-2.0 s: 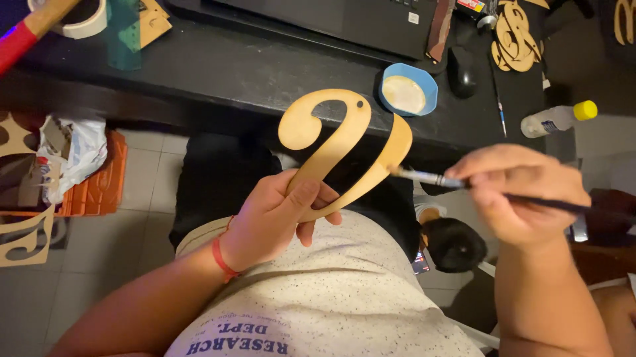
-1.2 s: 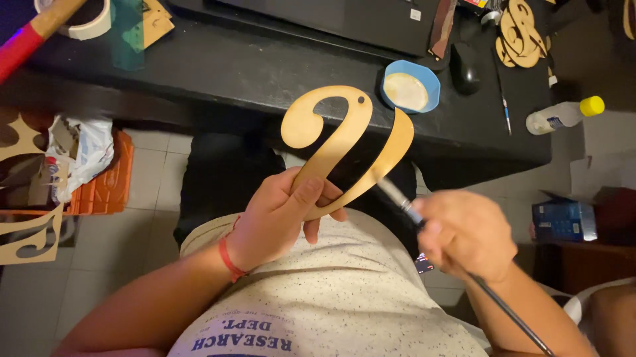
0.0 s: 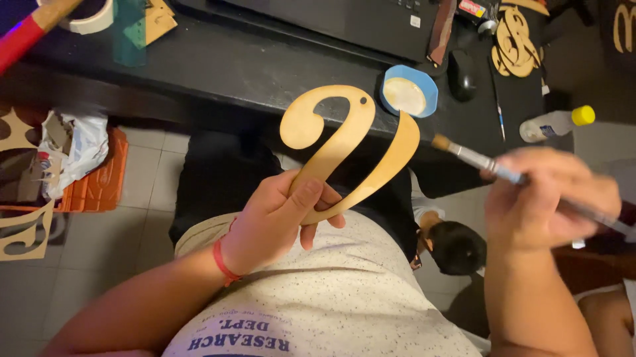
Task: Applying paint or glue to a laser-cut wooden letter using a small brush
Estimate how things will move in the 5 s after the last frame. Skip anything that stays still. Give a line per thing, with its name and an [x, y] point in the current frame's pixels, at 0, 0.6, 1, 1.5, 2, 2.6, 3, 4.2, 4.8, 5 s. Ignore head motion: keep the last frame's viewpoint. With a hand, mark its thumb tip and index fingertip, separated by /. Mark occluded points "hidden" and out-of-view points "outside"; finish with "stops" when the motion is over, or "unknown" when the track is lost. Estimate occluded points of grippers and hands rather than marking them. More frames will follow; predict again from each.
wooden cursive letter V: [339, 148] [340, 152] [342, 153] [344, 152] [337, 150] [342, 152] [344, 157] [348, 164] [344, 159] [312, 133]
paintbrush with black handle: [532, 184] [550, 195] [520, 202] [507, 146] [523, 119] [513, 153] [520, 161] [539, 136] [546, 117] [500, 183]
left hand: [320, 181]/[337, 204] [319, 186]/[337, 209] [321, 185]/[336, 208] [322, 183]/[337, 209] [318, 182]/[331, 208] [320, 184]/[335, 210] [321, 186]/[334, 215] [320, 193]/[330, 219] [313, 188]/[328, 214] [307, 174]/[328, 186]
right hand: [531, 181]/[541, 187] [561, 192]/[561, 192] [511, 186]/[513, 188] [499, 134]/[496, 142] [524, 119]/[521, 122] [498, 149]/[492, 146] [519, 162]/[508, 156] [547, 131]/[535, 126] [560, 114]/[546, 108] [509, 185]/[498, 183]

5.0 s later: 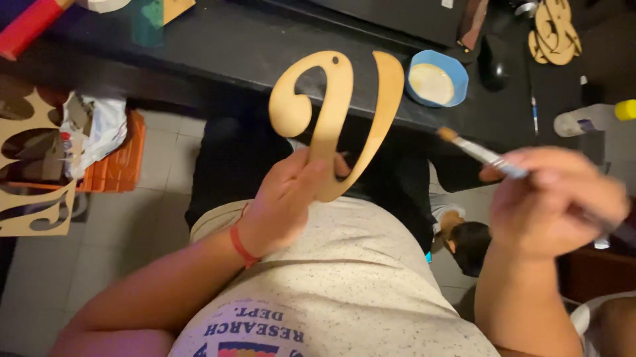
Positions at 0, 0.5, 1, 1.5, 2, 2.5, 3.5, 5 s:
wooden cursive letter V: [331, 120] [342, 129] [344, 135] [347, 144] [349, 141] [355, 145] [352, 134] [312, 92]
paintbrush with black handle: [537, 180] [474, 214] [481, 167] [505, 172] [471, 254] [476, 219] [477, 218] [486, 195]
left hand: [324, 163]/[345, 177] [340, 170]/[349, 183] [337, 175]/[341, 195] [340, 181]/[336, 204] [336, 180]/[329, 204] [343, 183]/[345, 205] [343, 176]/[329, 205] [332, 112]/[336, 137]
right hand: [547, 183]/[533, 180] [440, 193]/[436, 188] [462, 158]/[458, 152] [480, 156]/[474, 156] [437, 236]/[434, 228] [450, 210]/[440, 211] [448, 194]/[445, 194] [474, 185]/[466, 180]

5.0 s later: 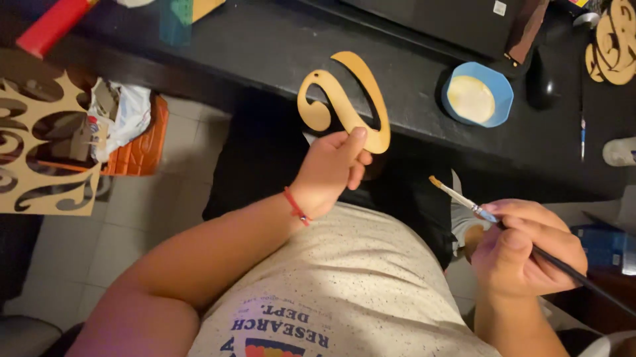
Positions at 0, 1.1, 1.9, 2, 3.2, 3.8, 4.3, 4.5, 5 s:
wooden cursive letter V: [343, 106] [386, 69] [379, 63] [378, 60] [378, 79] [384, 121] [395, 170] [402, 178] [399, 173]
paintbrush with black handle: [527, 244] [562, 114] [490, 133] [476, 143] [462, 143] [498, 210] [561, 300] [591, 289] [560, 292]
left hand: [362, 129]/[364, 156] [365, 108]/[361, 90] [359, 88]/[351, 84] [361, 92]/[355, 79] [355, 85]/[347, 69] [344, 129]/[353, 111] [343, 178]/[361, 154] [348, 186]/[365, 160] [342, 181]/[363, 158]
right hand: [515, 234]/[504, 221] [564, 103]/[560, 117] [460, 119]/[468, 122] [448, 128]/[458, 131] [441, 120]/[445, 127] [479, 179]/[490, 182] [532, 267]/[540, 260] [562, 254]/[572, 247] [537, 261]/[542, 258]

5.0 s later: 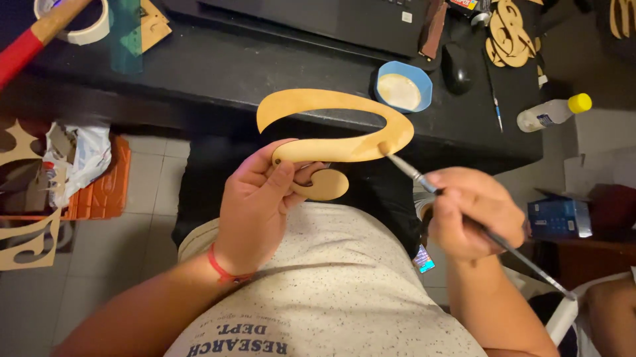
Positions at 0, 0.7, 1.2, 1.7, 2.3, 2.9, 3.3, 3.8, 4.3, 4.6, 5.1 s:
wooden cursive letter V: [333, 150] [334, 155] [339, 163] [350, 169] [351, 155] [361, 149] [365, 149] [364, 151] [363, 152] [333, 176] [330, 174]
paintbrush with black handle: [469, 218] [488, 238] [525, 193] [504, 192] [483, 244] [455, 231] [487, 217] [458, 217] [489, 223] [486, 184] [436, 154]
left hand: [286, 162]/[302, 142] [286, 164]/[300, 143] [290, 165]/[304, 148] [297, 169]/[318, 157] [302, 168]/[315, 148] [318, 171]/[325, 147] [330, 178]/[331, 153] [332, 176]/[331, 155] [322, 164]/[330, 149] [308, 144]/[310, 127] [321, 130]/[331, 133]
right hand: [449, 198]/[452, 196] [462, 214]/[471, 213] [541, 195]/[536, 192] [509, 188]/[494, 187] [467, 231]/[470, 221] [436, 211]/[439, 207] [460, 179]/[448, 192] [445, 184]/[432, 194] [469, 208]/[465, 210] [496, 201]/[502, 187] [398, 150]/[413, 147]

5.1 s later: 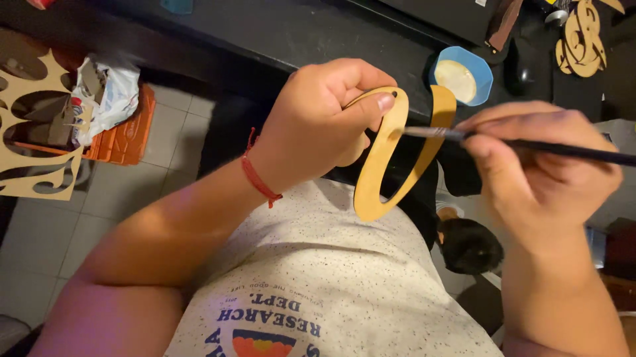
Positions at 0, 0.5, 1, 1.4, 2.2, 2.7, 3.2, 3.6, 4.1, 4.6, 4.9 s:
wooden cursive letter V: [384, 149] [386, 151] [385, 159] [386, 158] [374, 126] [346, 59] [352, 48] [349, 48] [346, 44] [346, 43] [345, 38]
paintbrush with black handle: [517, 144] [493, 263] [516, 196] [490, 248] [472, 208] [503, 136] [427, 89] [428, 93] [409, 69] [419, 55] [424, 33]
left hand: [386, 97]/[394, 104] [391, 92]/[394, 103] [390, 96]/[394, 108] [389, 97]/[394, 108] [380, 60]/[382, 68] [342, 18]/[343, 13] [339, 68]/[340, 13] [328, 69]/[336, 17] [323, 63]/[335, 3] [322, 59]/[333, 4] [321, 54]/outside
right hand: [471, 133]/[488, 133] [436, 239]/[449, 229] [488, 199]/[503, 189] [442, 251]/[449, 237] [441, 206]/[453, 201] [511, 142]/[515, 138] [397, 91]/[404, 90] [409, 105]/[411, 94] [382, 67]/[393, 69] [392, 70]/[397, 61] [402, 37]/[412, 36]

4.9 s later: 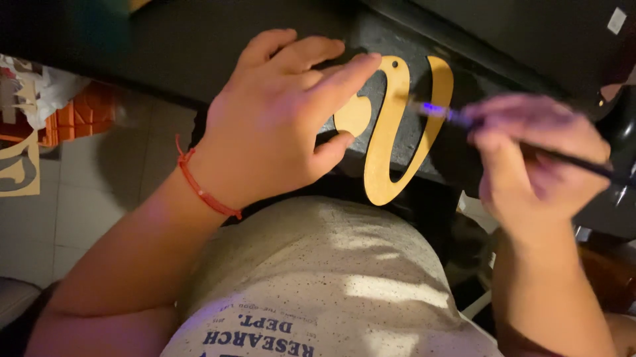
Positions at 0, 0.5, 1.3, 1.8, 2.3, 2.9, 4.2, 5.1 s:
wooden cursive letter V: [387, 125] [381, 147] [380, 146] [376, 147] [378, 148] [379, 148] [388, 175] [382, 173]
paintbrush with black handle: [517, 144] [516, 139] [526, 121] [509, 175] [518, 162] [494, 180] outside [524, 177]
left hand: [345, 132]/[375, 60] [340, 136]/[379, 86] [339, 134]/[376, 84] [336, 129]/[374, 82] [336, 133]/[374, 84] [336, 131]/[371, 83] [372, 160]/[369, 156] [370, 135]/[358, 150]
right hand: [478, 134]/[495, 137] [469, 122]/[480, 126] [455, 105]/[466, 107] [457, 164]/[463, 165] [474, 139]/[480, 141] [455, 152]/[461, 154] outside [489, 154]/[497, 167]

